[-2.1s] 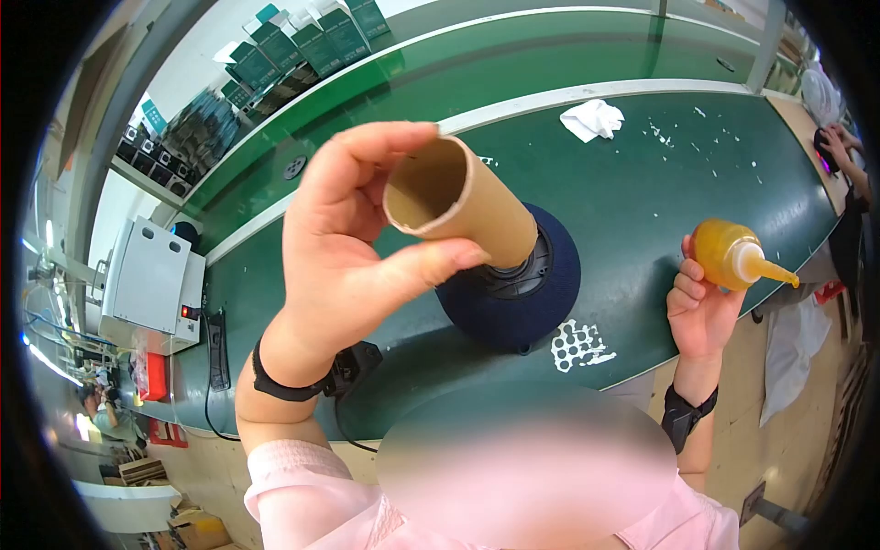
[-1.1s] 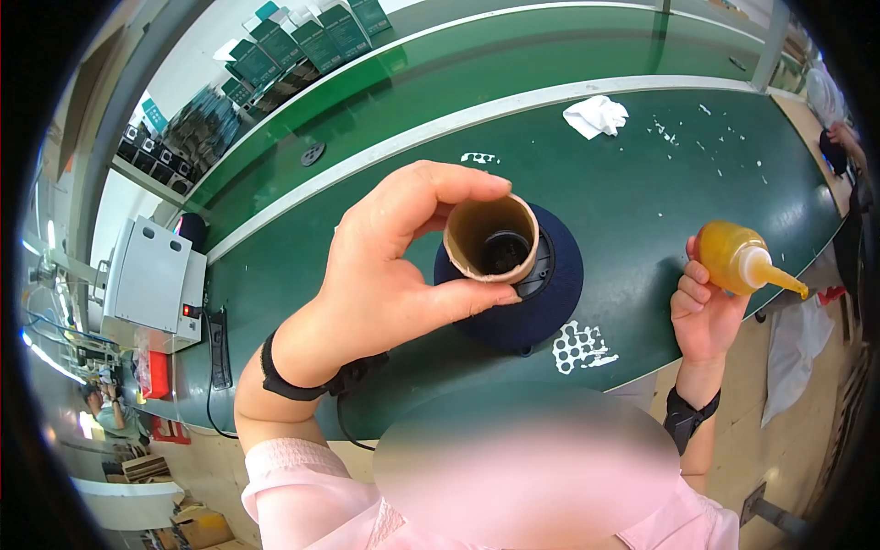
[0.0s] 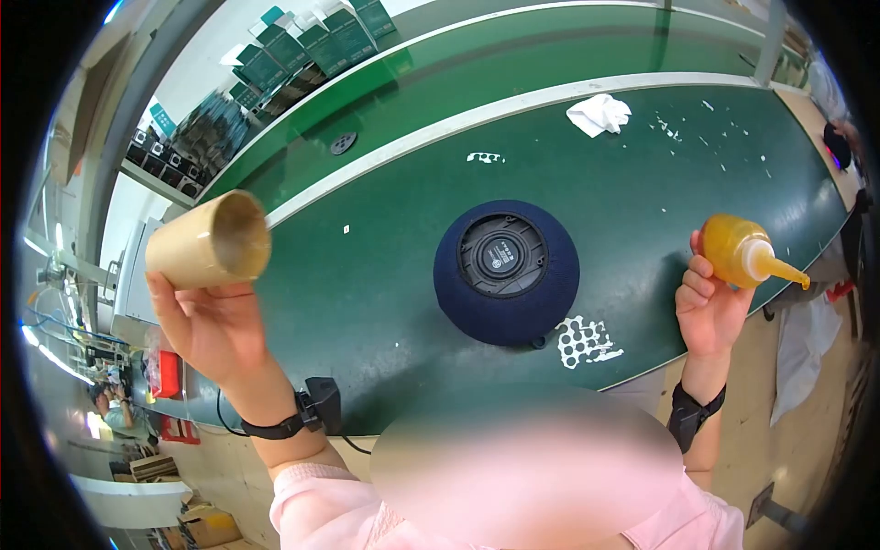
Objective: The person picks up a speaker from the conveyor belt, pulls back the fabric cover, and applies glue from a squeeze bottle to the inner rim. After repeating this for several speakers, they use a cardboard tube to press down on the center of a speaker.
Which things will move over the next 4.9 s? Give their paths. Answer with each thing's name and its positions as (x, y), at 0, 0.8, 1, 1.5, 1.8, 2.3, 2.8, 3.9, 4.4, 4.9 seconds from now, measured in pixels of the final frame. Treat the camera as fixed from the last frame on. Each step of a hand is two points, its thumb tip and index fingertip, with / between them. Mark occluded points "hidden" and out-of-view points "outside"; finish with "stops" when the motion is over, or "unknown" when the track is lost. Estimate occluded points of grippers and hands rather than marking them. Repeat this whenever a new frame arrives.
brown cardboard tube: (209, 243) (262, 301) (262, 292) stops
yellow glue squeeze bottle: (738, 252) (737, 248) (736, 248) (711, 243) (703, 236) (666, 234) (653, 234) (629, 240) (640, 273) (636, 302)
navy fabric-covered round speaker: (506, 274) (506, 274) (506, 274) (506, 274) (504, 268) (488, 291) (490, 296) (492, 302) stops
left hand: (150, 284)/(169, 224) (263, 300)/(238, 279) (268, 300)/(233, 276) (431, 228)/(431, 199) (485, 208)/(501, 192) (448, 245)/(460, 222) (455, 224)/(457, 190) (455, 229)/(429, 190) (455, 231)/(430, 195) unknown
right hand: (754, 257)/(698, 232) (752, 256)/(698, 232) (750, 257)/(697, 232) (749, 255)/(710, 222) (747, 250)/(719, 213) (715, 238)/(681, 210) (706, 237)/(668, 209) (663, 266)/(671, 212) (661, 329)/(700, 241) (615, 367)/(731, 245)

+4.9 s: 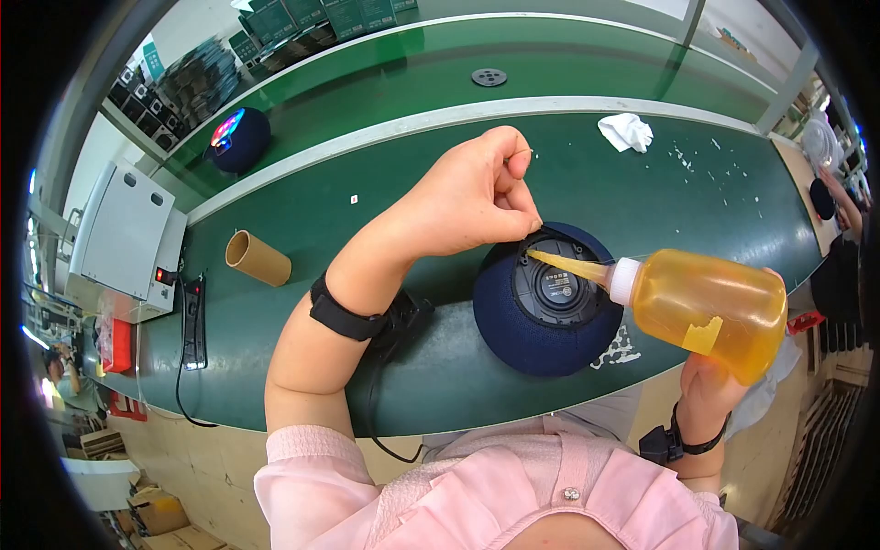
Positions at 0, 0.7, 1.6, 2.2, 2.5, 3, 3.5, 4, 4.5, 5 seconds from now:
yellow glue squeeze bottle: (700, 308) (694, 287) (645, 397) (556, 421) (541, 412) (526, 407) (610, 430) (742, 303) (735, 274) (730, 266)
navy fabric-covered round speaker: (549, 299) (550, 299) (552, 301) (555, 300) (556, 300) (557, 300) (555, 304) (549, 289) (551, 286) (560, 265)
right hand: (697, 361)/(764, 271) (725, 321)/(728, 266) (657, 460)/(678, 474) (554, 486)/(494, 504) (523, 493)/(469, 492) (514, 490)/(462, 473) (614, 482)/(595, 511) (747, 357)/(803, 280) (765, 297)/(753, 260) (766, 294)/(750, 254)

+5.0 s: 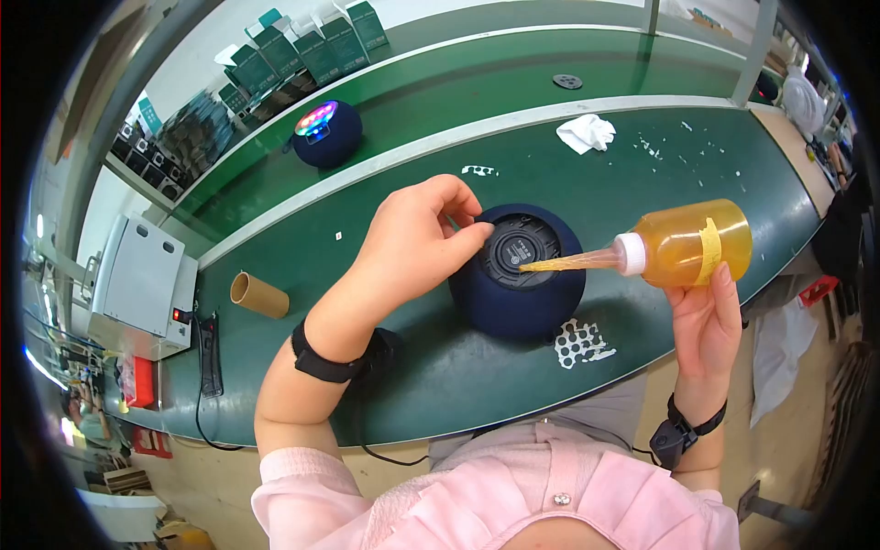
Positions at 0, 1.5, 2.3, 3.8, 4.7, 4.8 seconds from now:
yellow glue squeeze bottle: (685, 245) (664, 225) (668, 244) (643, 242) (641, 297) (624, 311)
left hand: (476, 234)/(470, 208) (474, 260)/(455, 225) (446, 237)/(439, 203) (461, 241)/(442, 210) (465, 232)/(449, 202) (464, 232)/(449, 202)
right hand: (729, 266)/(707, 227) (707, 241)/(693, 203) (714, 260)/(699, 217) (682, 267)/(677, 204) (633, 380)/(733, 238) (612, 380)/(712, 279)

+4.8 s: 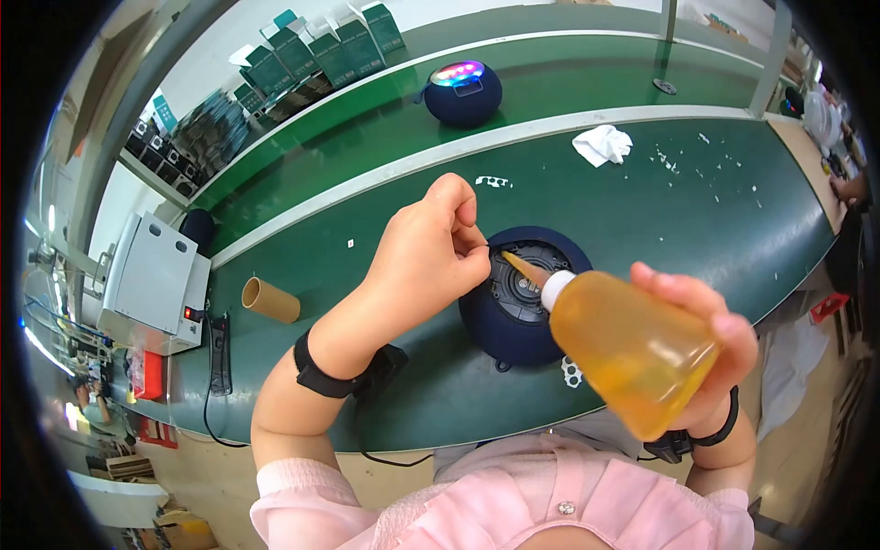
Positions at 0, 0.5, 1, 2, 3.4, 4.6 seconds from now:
yellow glue squeeze bottle: (627, 346) (533, 393) (520, 392) (658, 275) (611, 376) (778, 276)
navy fabric-covered round speaker: (527, 296) (535, 294) (538, 295) (786, 175) stops
left hand: (473, 251)/(458, 221) (476, 251)/(458, 222) (475, 247)/(457, 219) (474, 256)/(443, 225) (387, 456)/(373, 414) (657, 91)/(646, 87)
right hand: (611, 411)/(718, 322) (547, 456)/(494, 473) (531, 462)/(475, 470) (710, 274)/(671, 251) (661, 350)/(588, 399) (787, 286)/(756, 282)

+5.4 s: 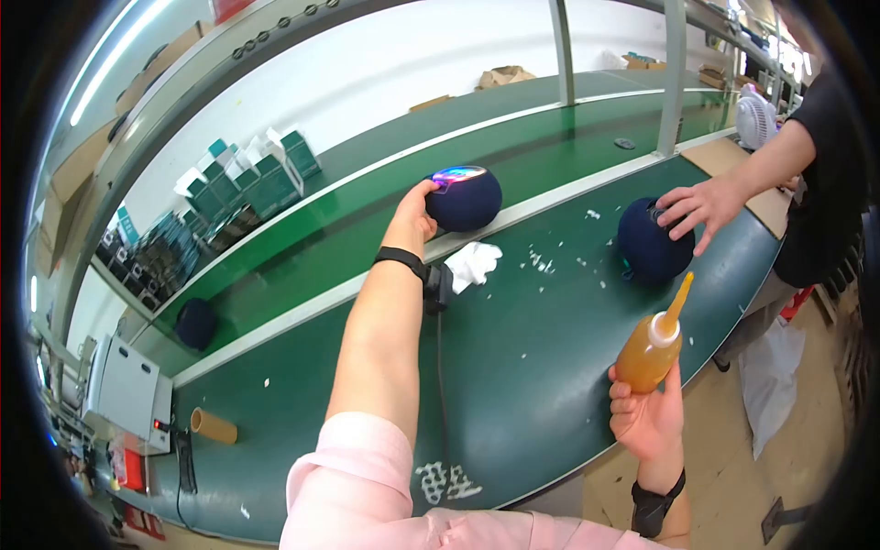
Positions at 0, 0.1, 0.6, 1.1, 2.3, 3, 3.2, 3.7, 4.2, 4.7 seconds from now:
yellow glue squeeze bottle: (650, 351) (647, 357) (612, 410) (610, 434) (546, 427) (554, 440) (547, 443) (524, 441) (486, 444) (467, 450)
navy fabric-covered round speaker: (463, 198) (450, 213) (354, 319) (419, 370) (416, 442) (419, 440) (412, 440) (404, 438) (408, 446) (412, 450)
left hand: (437, 182)/(434, 190) (416, 196)/(414, 206) (317, 313)/(295, 297) (404, 452)/(419, 448) (346, 462)/(345, 417) (343, 432)/(346, 418) (335, 434)/(341, 420) (314, 419)/(315, 404) (314, 420)/(296, 406) (309, 427)/(286, 413)
right hand: (672, 352)/(622, 371) (669, 357)/(618, 377) (644, 405)/(579, 428) (651, 430)/(580, 438) (598, 440)/(562, 404) (608, 458)/(574, 418) (601, 458)/(566, 419) (575, 455)/(544, 418) (531, 469)/(509, 421) (482, 488)/(515, 425)

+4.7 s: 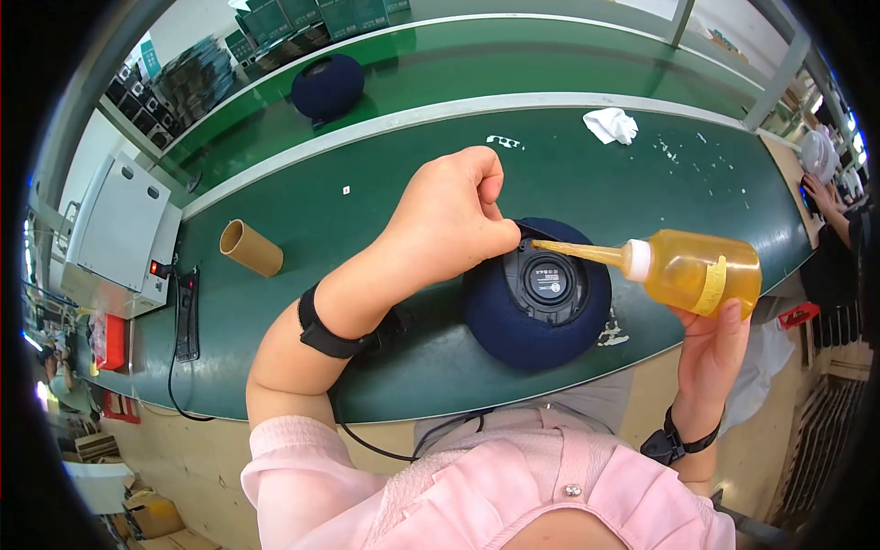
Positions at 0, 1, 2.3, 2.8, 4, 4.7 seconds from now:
yellow glue squeeze bottle: (694, 272) (689, 282) (692, 279) (697, 276) (684, 324) (626, 381)
navy fabric-covered round speaker: (536, 293) (537, 295) (539, 292) (553, 282) stops
left hand: (497, 225)/(475, 197) (496, 226)/(473, 200) (552, 236)/(569, 209) (542, 216)/(558, 177) (536, 200)/(543, 161) (534, 202)/(536, 163)
right hand: (738, 298)/(731, 256) (724, 325)/(744, 262) (739, 292)/(704, 259) (743, 288)/(712, 255) (685, 404)/(779, 298) (619, 431)/(630, 478)

